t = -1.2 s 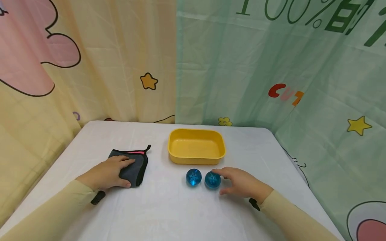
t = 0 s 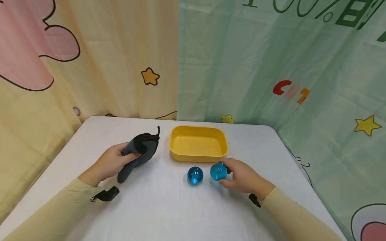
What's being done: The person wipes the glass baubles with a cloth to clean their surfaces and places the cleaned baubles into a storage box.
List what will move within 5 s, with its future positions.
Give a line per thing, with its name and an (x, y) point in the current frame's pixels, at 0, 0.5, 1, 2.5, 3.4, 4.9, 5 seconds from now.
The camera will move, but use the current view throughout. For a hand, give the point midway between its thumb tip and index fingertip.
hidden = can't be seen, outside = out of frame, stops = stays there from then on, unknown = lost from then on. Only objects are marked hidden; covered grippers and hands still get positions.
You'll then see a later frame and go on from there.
dark gray cloth: (140, 153) (169, 165) (171, 172) (175, 175) stops
blue glass bauble: (218, 172) (195, 159) (189, 156) (187, 157) (186, 158) stops
left hand: (139, 152) (167, 147) (175, 149) (177, 152) stops
right hand: (216, 175) (194, 163) (186, 160) (185, 155) (186, 156) stops

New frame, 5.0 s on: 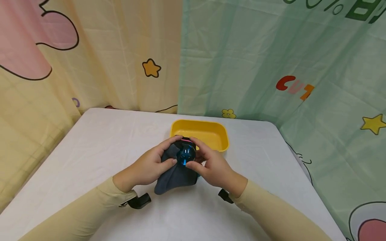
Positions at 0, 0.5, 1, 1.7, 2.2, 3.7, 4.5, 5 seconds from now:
dark gray cloth: (176, 173) (175, 173) (175, 172) (175, 172) (176, 175) (177, 182) stops
blue glass bauble: (186, 155) (186, 155) (185, 155) (185, 156) (185, 159) (188, 165) stops
left hand: (178, 149) (178, 149) (178, 148) (178, 149) (178, 153) (182, 158) stops
right hand: (186, 153) (186, 157) (185, 155) (186, 156) (185, 159) (187, 166) (187, 170) (185, 167)

